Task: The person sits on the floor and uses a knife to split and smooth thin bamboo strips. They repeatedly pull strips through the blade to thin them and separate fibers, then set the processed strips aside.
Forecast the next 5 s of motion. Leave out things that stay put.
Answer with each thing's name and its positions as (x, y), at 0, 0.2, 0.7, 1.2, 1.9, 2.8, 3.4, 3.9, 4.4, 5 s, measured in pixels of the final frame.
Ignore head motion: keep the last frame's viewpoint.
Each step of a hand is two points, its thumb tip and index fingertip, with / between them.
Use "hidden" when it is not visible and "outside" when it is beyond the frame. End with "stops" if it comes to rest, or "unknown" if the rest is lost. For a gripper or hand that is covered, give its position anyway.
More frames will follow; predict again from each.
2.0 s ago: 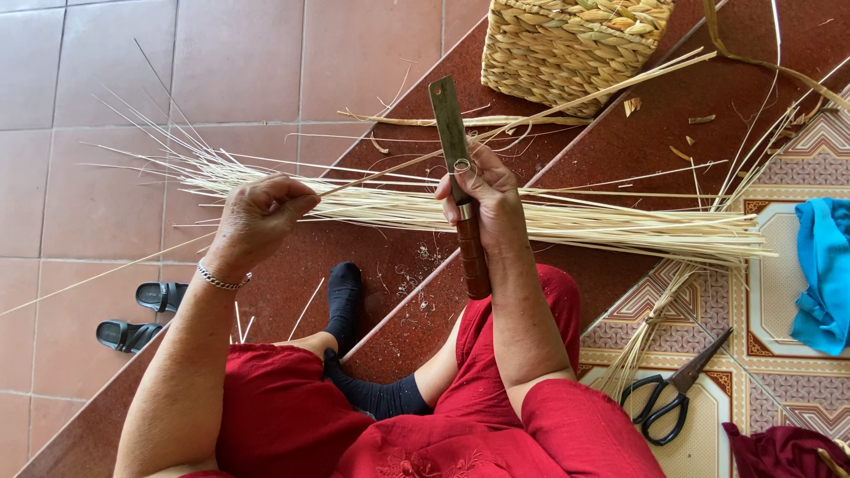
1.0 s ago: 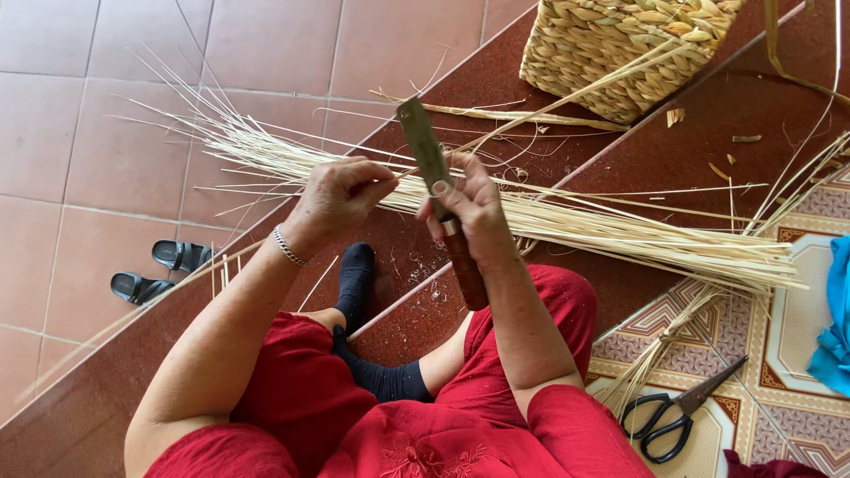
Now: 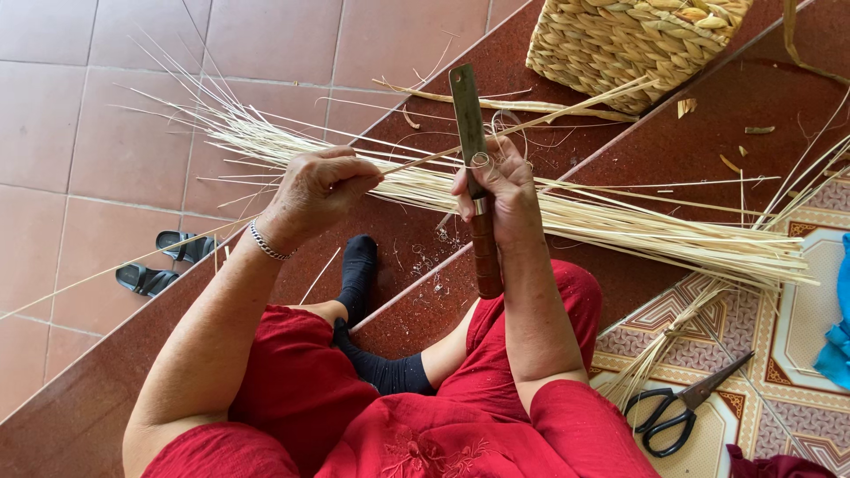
knife with wooden handle: (478, 186) (452, 197) (440, 202) (460, 196) (477, 187) (542, 167) (447, 202) (569, 164) (504, 177) (586, 169)
thin bamboo strip: (382, 174) (394, 171) (396, 177) (390, 181) (378, 175) (359, 173) (378, 171) (368, 165) (373, 166) (366, 169)
left hand: (378, 180)/(377, 173) (390, 185)/(391, 173) (390, 183)/(396, 176) (382, 186)/(382, 181) (373, 183)/(375, 176) (356, 179)/(356, 173) (370, 178)/(377, 172) (366, 170)/(369, 159) (369, 172)/(373, 163) (366, 176)/(366, 168)
right hand: (479, 154)/(476, 146) (447, 167)/(448, 148) (436, 176)/(434, 162) (455, 166)/(455, 159) (475, 163)/(467, 138) (548, 137)/(546, 116) (441, 179)/(433, 147) (573, 133)/(595, 97) (496, 154)/(517, 106) (603, 141)/(636, 102)

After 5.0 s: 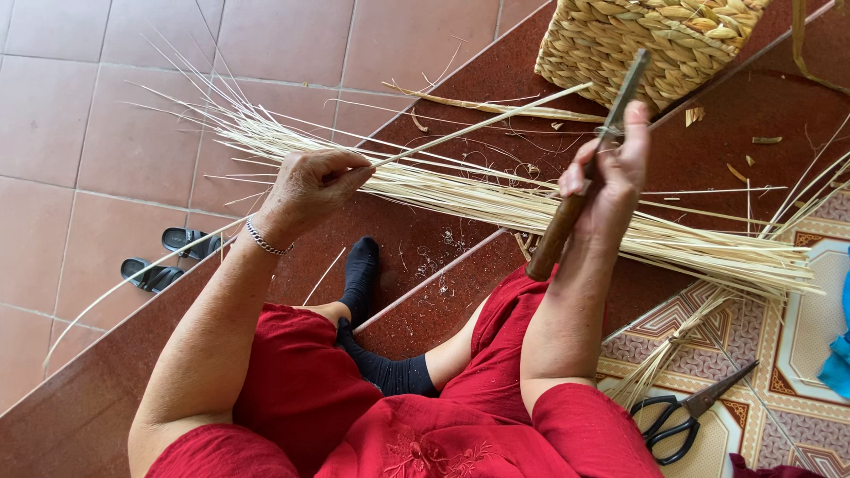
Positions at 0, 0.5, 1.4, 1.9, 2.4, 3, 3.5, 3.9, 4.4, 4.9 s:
knife with wooden handle: (590, 169) (540, 176) (492, 201) (481, 197) (478, 204) (461, 209) (463, 210) (449, 216) (445, 223) (441, 223)
thin bamboo strip: (369, 166) (352, 169) (285, 200) (275, 222) (273, 228) (278, 233) (312, 204) (357, 191) (374, 190) (382, 190)
left hand: (369, 173)/(369, 165) (350, 175)/(351, 167) (398, 164)/(394, 156) (379, 151)/(389, 139) (392, 170)/(401, 151) (399, 175)/(404, 158) (397, 179)/(400, 178) (400, 182)/(392, 183) (402, 183)/(394, 193) (402, 182)/(395, 196)
right hand: (607, 141)/(641, 102) (548, 148)/(564, 93) (506, 175)/(472, 120) (507, 149)/(462, 119) (508, 162)/(455, 127) (478, 170)/(429, 145) (478, 168)/(427, 151) (464, 178)/(415, 166) (458, 182)/(404, 177) (457, 179)/(403, 181)

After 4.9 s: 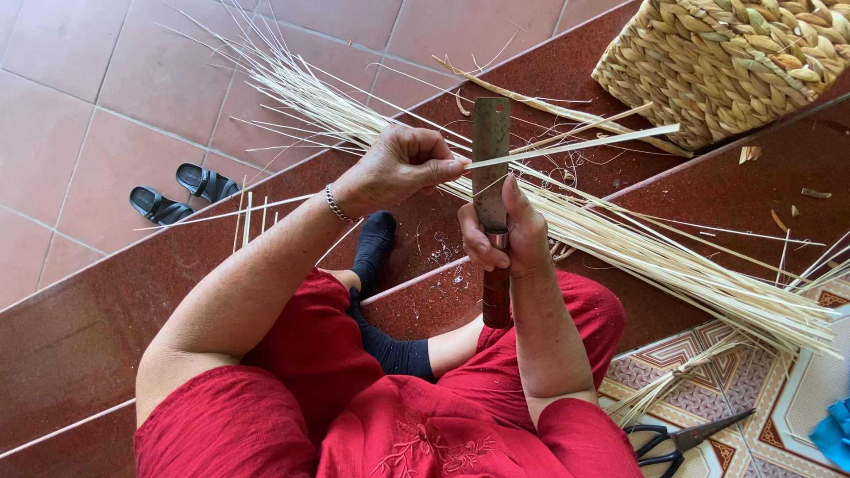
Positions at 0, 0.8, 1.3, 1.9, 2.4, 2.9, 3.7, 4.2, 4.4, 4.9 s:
knife with wooden handle: (493, 216) (491, 206) (557, 206) (583, 224) (612, 237) (608, 230) (618, 224) (690, 232) (712, 233) (642, 232)
thin bamboo strip: (438, 170) (444, 163) (535, 148) (602, 151) (607, 139) (587, 142) (431, 144) (399, 143) (382, 140) (366, 133)
thin bamboo strip: hidden hidden hidden hidden (625, 177) (628, 172) (610, 173) (678, 177) (700, 179) (654, 142)
left hand: (462, 166)/(449, 179) (463, 165)/(454, 166) (611, 164)/(610, 119) (614, 126)/(591, 125) (620, 155)/(612, 154) (596, 152)/(595, 150) (379, 138)/(391, 140) (328, 132)/(339, 136) (313, 132)/(323, 136) (294, 121)/(307, 122)
right hand: (521, 175)/(463, 165) (509, 170)/(475, 165) (567, 168)/(553, 172) (595, 175)/(575, 176) (626, 197)/(594, 200) (621, 193)/(596, 199) (647, 187)/(614, 172) (740, 196)/(695, 179) (764, 200)/(718, 183) (682, 213)/(649, 174)

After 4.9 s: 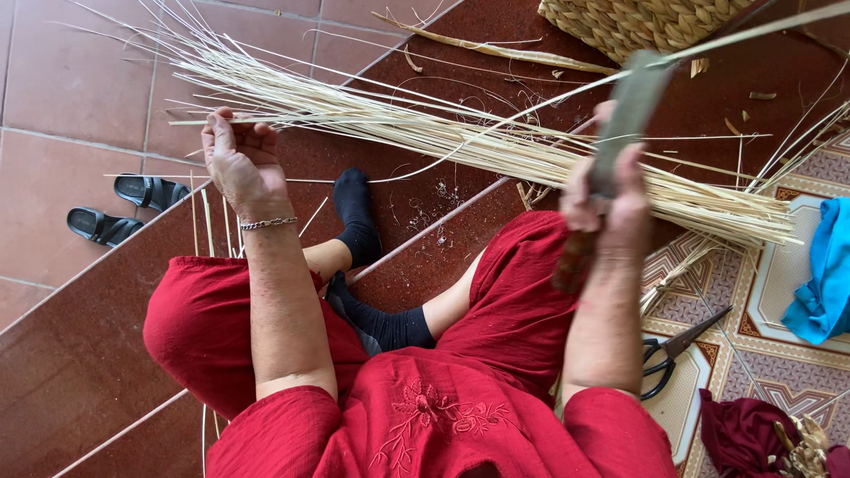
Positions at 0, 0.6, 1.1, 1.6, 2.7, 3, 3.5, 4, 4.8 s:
knife with wooden handle: (604, 179) (466, 195) (459, 185) (508, 175) (626, 160) (494, 178) (446, 185) (445, 183) (516, 169)
thin bamboo strip: (292, 121) (350, 123) (370, 126) (322, 149) (275, 139) (260, 130) (259, 113) (350, 136) (283, 140)
thin bamboo strip: (604, 81) (497, 124) (483, 119) (518, 119) (617, 106) (503, 99) (467, 118) (467, 124) (528, 116)
left hand: (209, 118)/(225, 116) (241, 124)/(252, 96) (384, 118)/(396, 119) (302, 143)/(309, 139) (223, 143)/(224, 134) (210, 128)/(211, 115) (202, 132)/(221, 108) (370, 131)/(384, 133) (269, 133)/(286, 131)
right hand: (641, 155)/(603, 115) (463, 153)/(452, 155) (460, 143)/(444, 145) (516, 131)/(498, 122) (668, 118)/(632, 103) (500, 137)/(481, 128) (437, 142)/(427, 147) (441, 142)/(425, 144) (528, 122)/(499, 127)

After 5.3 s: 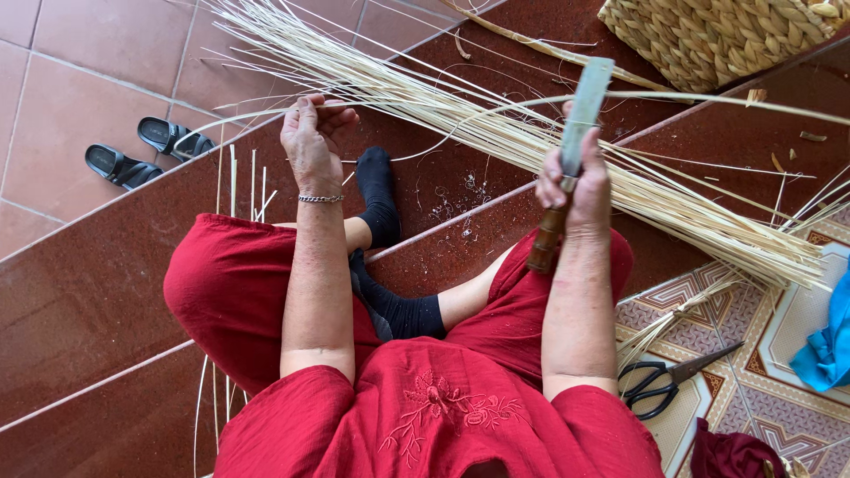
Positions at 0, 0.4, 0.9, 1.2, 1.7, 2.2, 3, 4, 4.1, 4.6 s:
knife with wooden handle: (571, 170) (470, 175) (455, 181) (463, 177) (485, 171) (525, 168) (446, 179) (458, 177) (454, 176) (437, 189)
thin bamboo strip: (325, 105) (323, 106) (384, 112) (364, 128) (309, 133) (287, 119) (295, 99) (277, 121) (282, 120) (307, 105)
thin bamboo strip: (591, 96) (497, 112) (483, 118) (487, 119) (508, 120) (547, 114) (468, 111) (478, 129) (476, 126) (459, 132)
left hand: (299, 97)/(319, 97) (300, 99)/(322, 98) (427, 124)/(427, 124) (386, 127)/(392, 130) (328, 128)/(335, 130) (299, 116)/(307, 114) (333, 104)/(330, 94) (330, 114)/(338, 118) (336, 113)/(345, 117) (370, 117)/(376, 120)
right hand: (600, 134)/(566, 113) (468, 130)/(457, 128) (449, 142)/(439, 139) (465, 135)/(451, 134) (493, 129)/(473, 127) (541, 124)/(517, 119) (441, 141)/(431, 140) (463, 134)/(435, 138) (458, 135)/(433, 136) (427, 149)/(417, 152)

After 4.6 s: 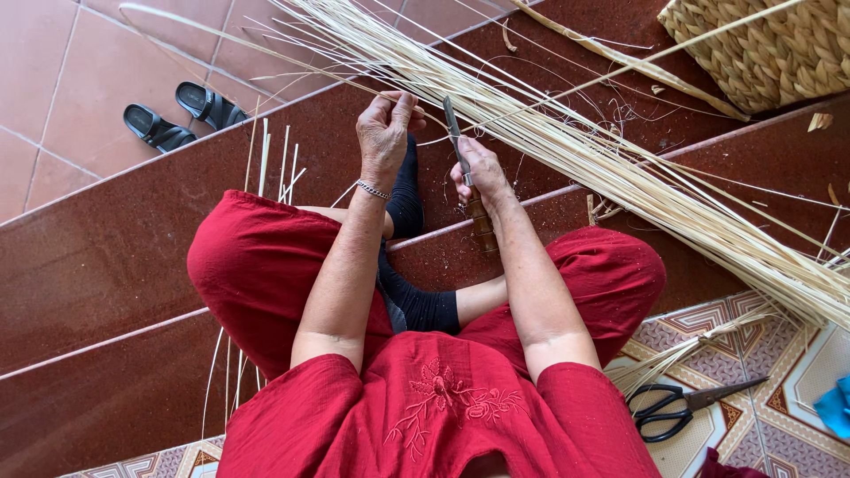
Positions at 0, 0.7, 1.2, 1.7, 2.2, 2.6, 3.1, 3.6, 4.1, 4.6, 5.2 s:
knife with wooden handle: (467, 177) (470, 173) (458, 174) (473, 171) (492, 167) (511, 163) (522, 183) (531, 191) (501, 195) (497, 155) (473, 144)
thin bamboo strip: (345, 78) (380, 86) (384, 81) (330, 80) (284, 86) (247, 90) (165, 40) outside outside (391, 53) (440, 102)
thin bamboo strip: (498, 119) (499, 105) (491, 97) (516, 121) (535, 118) (562, 116) hidden hidden hidden hidden hidden
left hand: (408, 96)/(414, 100) (448, 119)/(445, 110) (437, 109)/(431, 113) (363, 89)/(364, 95) (313, 88)/(316, 93) (277, 86)/(280, 91) (208, 48)/(205, 42) outside outside (380, 61)/(379, 64) (433, 113)/(433, 104)
right hand: (463, 135)/(451, 137) (472, 129)/(453, 130) (460, 131)/(443, 136) (485, 129)/(455, 130) (509, 125)/(486, 126) (533, 125)/(512, 126) (540, 133)/(514, 150) (535, 146)/(525, 146) (498, 151)/(480, 152) (499, 111)/(475, 82) (470, 114)/(461, 93)

